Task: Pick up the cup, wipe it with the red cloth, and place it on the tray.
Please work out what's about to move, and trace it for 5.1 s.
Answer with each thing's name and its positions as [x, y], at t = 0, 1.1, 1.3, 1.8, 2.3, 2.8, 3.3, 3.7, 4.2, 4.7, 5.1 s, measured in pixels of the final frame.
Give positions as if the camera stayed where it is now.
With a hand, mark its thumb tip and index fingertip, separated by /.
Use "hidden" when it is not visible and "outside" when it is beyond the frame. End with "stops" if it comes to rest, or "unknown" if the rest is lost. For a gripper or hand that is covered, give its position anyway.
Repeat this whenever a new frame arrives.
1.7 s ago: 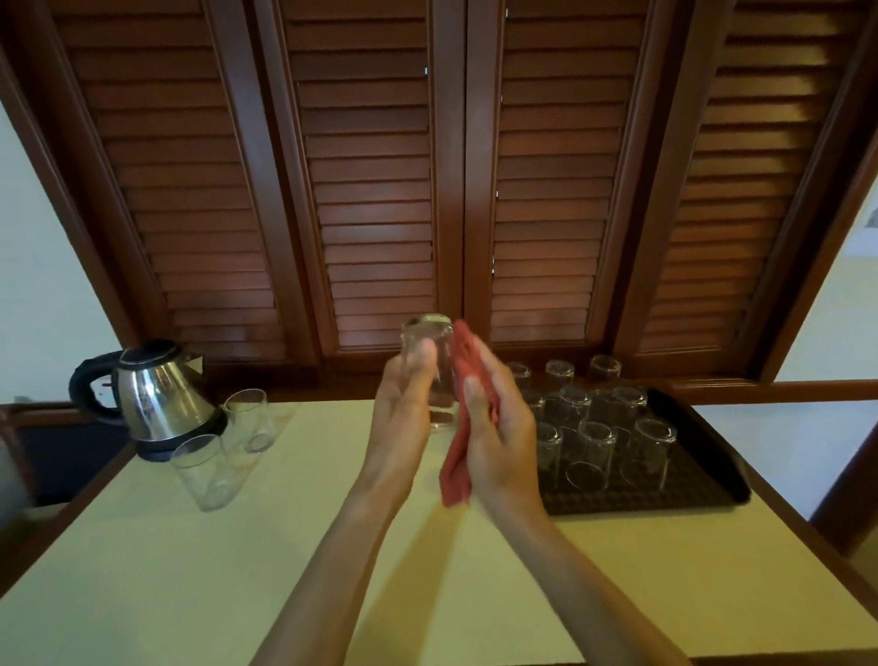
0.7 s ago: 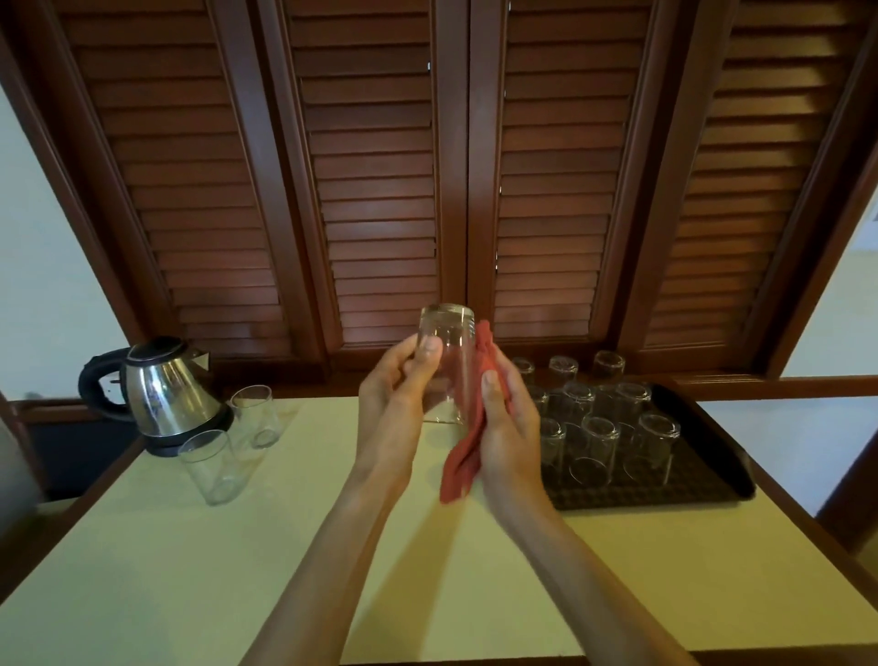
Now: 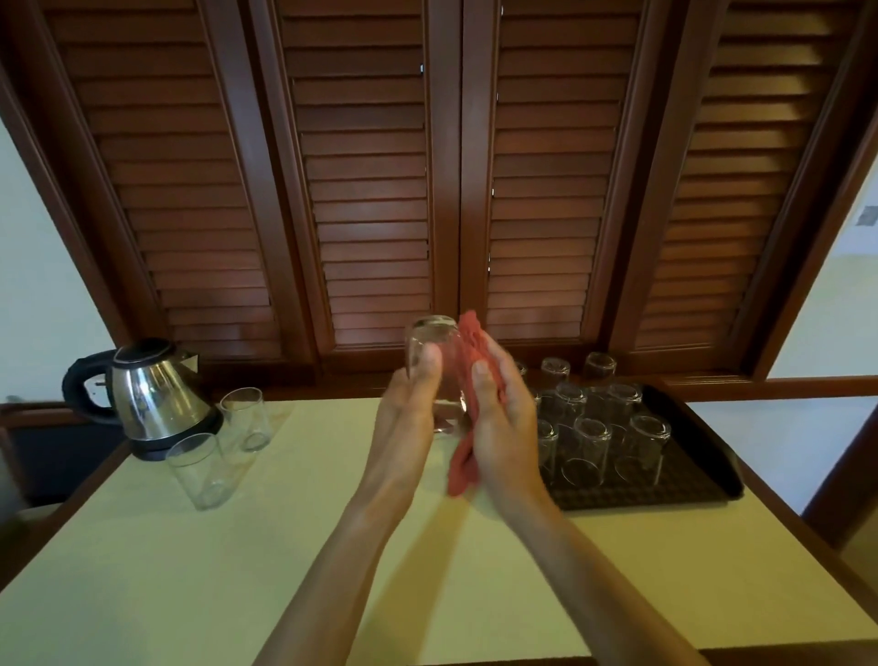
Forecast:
clear drinking glass: [439, 375] [450, 450] [427, 433] [445, 441] [428, 409] [413, 420] [410, 402] [424, 419] [468, 444] [652, 376] [675, 345]
red cloth: [469, 398] [481, 465] [462, 495] [477, 470] [473, 497] [460, 491] [492, 472] [455, 433] [476, 410] [722, 449] [699, 457]
left hand: [433, 341]/[461, 351] [458, 418]/[468, 418] [438, 414]/[437, 416] [461, 426]/[451, 402] [466, 436]/[401, 383] [431, 409]/[433, 407] [439, 429]/[404, 364] [459, 448]/[441, 383] [493, 467]/[488, 410] [682, 408]/[651, 354] [695, 358]/[656, 321]
right hand: [476, 362]/[472, 332] [482, 422]/[476, 388] [470, 452]/[463, 416] [478, 422]/[454, 408] [480, 456]/[455, 445] [440, 486]/[419, 441] [489, 434]/[464, 423] [466, 386]/[455, 357] [497, 413]/[471, 396] [726, 436]/[707, 428] [699, 469]/[677, 463]

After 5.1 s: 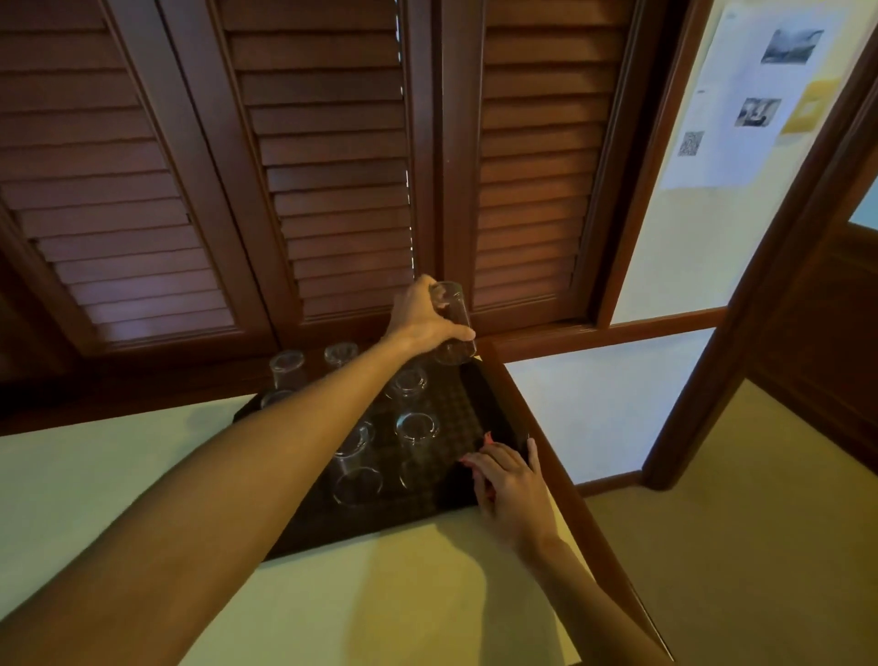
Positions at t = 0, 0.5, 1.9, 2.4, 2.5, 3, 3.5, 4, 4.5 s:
clear drinking glass: [451, 323] [453, 346] [444, 359] stops
red cloth: [483, 450] [479, 456] [240, 541] outside outside outside outside outside outside
left hand: [475, 336]/[441, 291] [469, 368]/[442, 318] [148, 393]/[132, 406] outside outside outside outside outside outside
right hand: [477, 468]/[463, 458] [474, 470]/[464, 461] [254, 526]/[254, 509] outside outside outside outside outside outside

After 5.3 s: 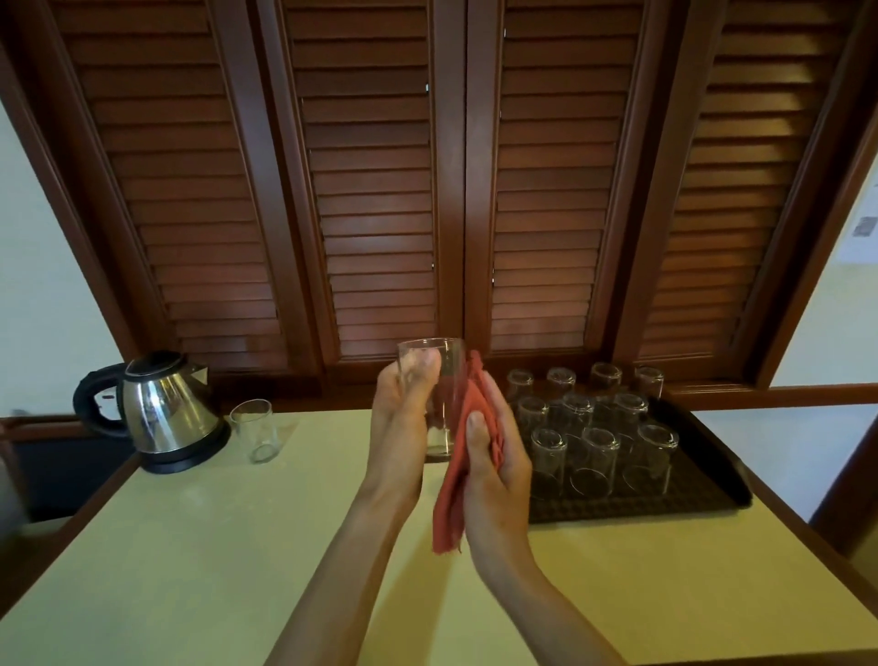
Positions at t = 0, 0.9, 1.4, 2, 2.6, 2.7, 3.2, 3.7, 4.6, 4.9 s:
clear drinking glass: [434, 398] [417, 377] [449, 408] [437, 403] [432, 390] [423, 401] [428, 392] [419, 403] stops
red cloth: [462, 450] [437, 458] [480, 401] [463, 411] [451, 412] [449, 409] [440, 441] [433, 422] [442, 407] [450, 407]
left hand: [429, 349]/[443, 356] [409, 349]/[429, 353] [446, 374]/[466, 361] [418, 368]/[446, 365] [410, 369]/[438, 372] [422, 376]/[449, 367] [395, 368]/[422, 346] [388, 370]/[446, 375] [396, 355]/[443, 357] [409, 355]/[433, 363]
right hand: [468, 409]/[477, 368] [445, 417]/[461, 370] [492, 362]/[493, 330] [472, 375]/[483, 336] [454, 382]/[464, 341] [451, 370]/[462, 328] [453, 397]/[457, 359] [438, 387]/[451, 342] [445, 370]/[454, 327] [451, 368]/[454, 335]

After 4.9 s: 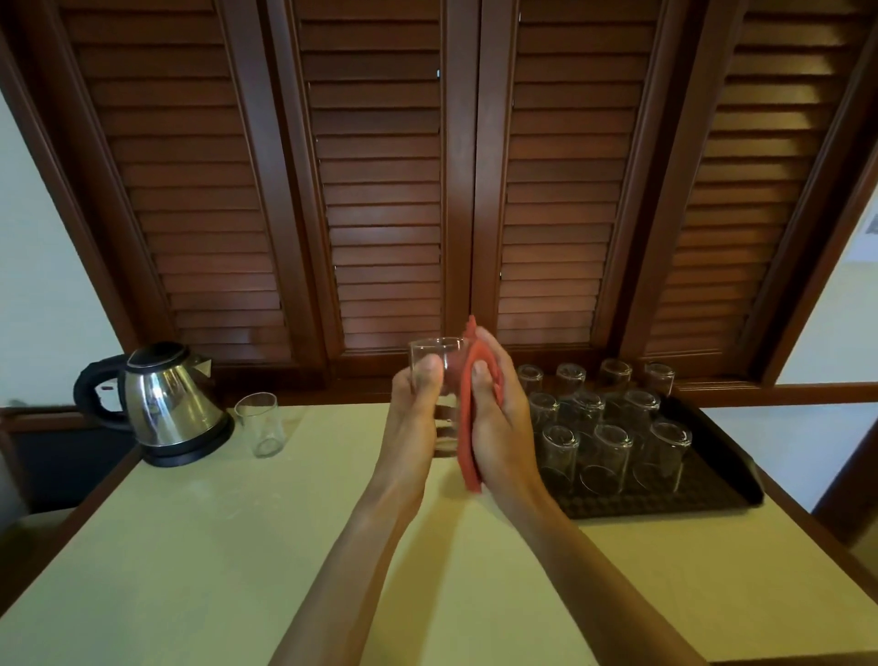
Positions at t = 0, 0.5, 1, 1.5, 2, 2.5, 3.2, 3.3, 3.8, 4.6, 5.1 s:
clear drinking glass: [439, 395] [432, 388] [459, 391] [449, 397] [421, 379] [415, 380] [448, 407] [451, 405] [417, 388] [441, 430] [504, 429]
red cloth: [471, 404] [481, 453] [501, 424] [476, 400] [457, 439] [497, 452] [459, 426] [463, 424] [461, 454] [478, 380] [604, 447]
left hand: [430, 350]/[451, 358] [446, 375]/[421, 342] [470, 404]/[429, 360] [453, 392]/[473, 375] [423, 377]/[446, 362] [417, 377]/[427, 374] [452, 415]/[453, 406] [455, 417]/[453, 400] [418, 401]/[420, 372] [465, 458]/[447, 382] [526, 454]/[501, 391]
right hand: [473, 364]/[474, 329] [485, 422]/[443, 421] [504, 392]/[479, 380] [476, 369]/[472, 337] [459, 405]/[452, 362] [509, 432]/[519, 408] [459, 435]/[430, 404] [464, 426]/[432, 400] [466, 468]/[451, 430] [480, 385]/[461, 359] [612, 415]/[603, 404]

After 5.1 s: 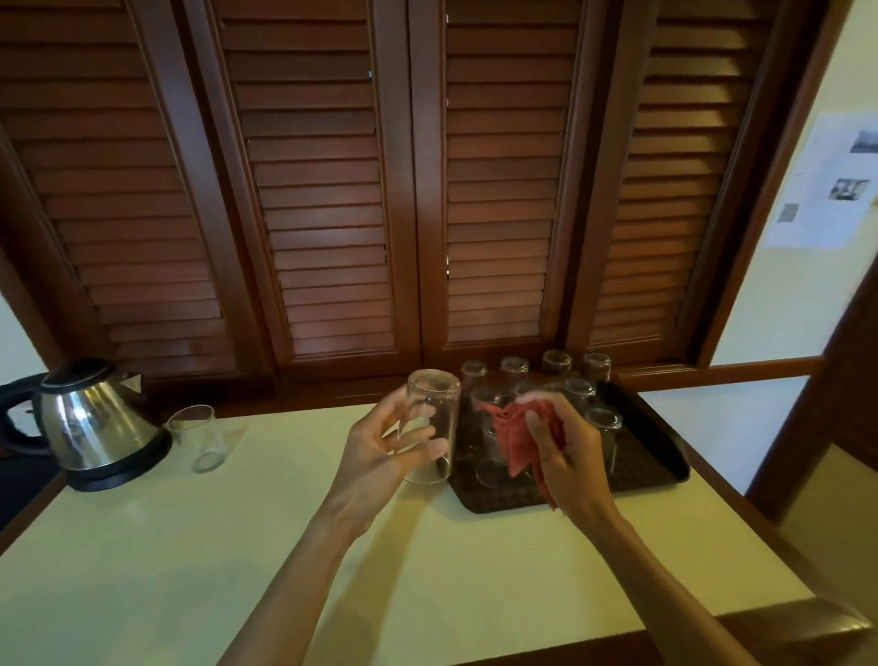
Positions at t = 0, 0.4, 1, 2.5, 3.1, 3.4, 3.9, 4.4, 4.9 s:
clear drinking glass: [429, 426] [592, 406] [629, 386] [616, 398] stops
clear drinking glass: [199, 438] [199, 438] [199, 438] [199, 438] [199, 438] [201, 431] [244, 411] [294, 369] [281, 354]
red cloth: [521, 437] [651, 486] [654, 491] [567, 504] [321, 545] [321, 546] [340, 478] [304, 331] [311, 400]
left hand: [450, 449]/[428, 388] [606, 429]/[583, 381] [645, 402]/[627, 366] [473, 371]/[473, 374] [237, 442]/[164, 428] [225, 431]/[177, 423] [249, 412]/[225, 385] [273, 334]/[327, 324] [238, 322]/[308, 324]
right hand: [528, 405]/[520, 395] [637, 487]/[642, 482] [643, 484]/[641, 477] [546, 512]/[561, 500] [319, 543]/[327, 539] [317, 542]/[325, 538] [339, 428]/[329, 453] [278, 351]/[289, 286] [295, 421]/[290, 363]

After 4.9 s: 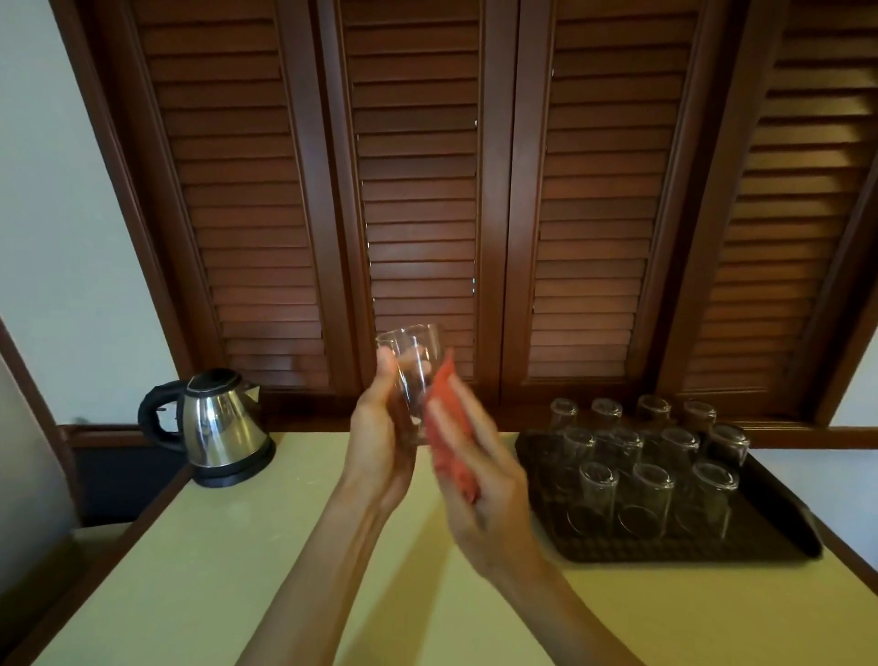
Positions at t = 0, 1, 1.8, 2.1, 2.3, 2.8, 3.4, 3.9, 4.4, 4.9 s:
clear drinking glass: [417, 382] [433, 409] [430, 395] [434, 385] [458, 413] [445, 391] [436, 390] [455, 412] [434, 378] [446, 419]
red cloth: [450, 428] [473, 400] [456, 427] [471, 431] [495, 401] [473, 454] [465, 461] [498, 411] [456, 468] [489, 406]
left hand: [388, 351]/[443, 356] [425, 371]/[460, 367] [400, 367]/[458, 363] [423, 360]/[459, 357] [433, 378]/[479, 378] [410, 364]/[443, 351] [417, 356]/[430, 356] [461, 378]/[442, 358] [437, 347]/[432, 347] [462, 399]/[449, 372]
right hand: [434, 447]/[432, 392] [466, 385]/[456, 357] [451, 422]/[450, 383] [465, 421]/[461, 389] [495, 384]/[485, 360] [479, 426]/[459, 420] [470, 437]/[447, 443] [502, 379]/[480, 372] [466, 437]/[440, 439] [486, 382]/[466, 381]

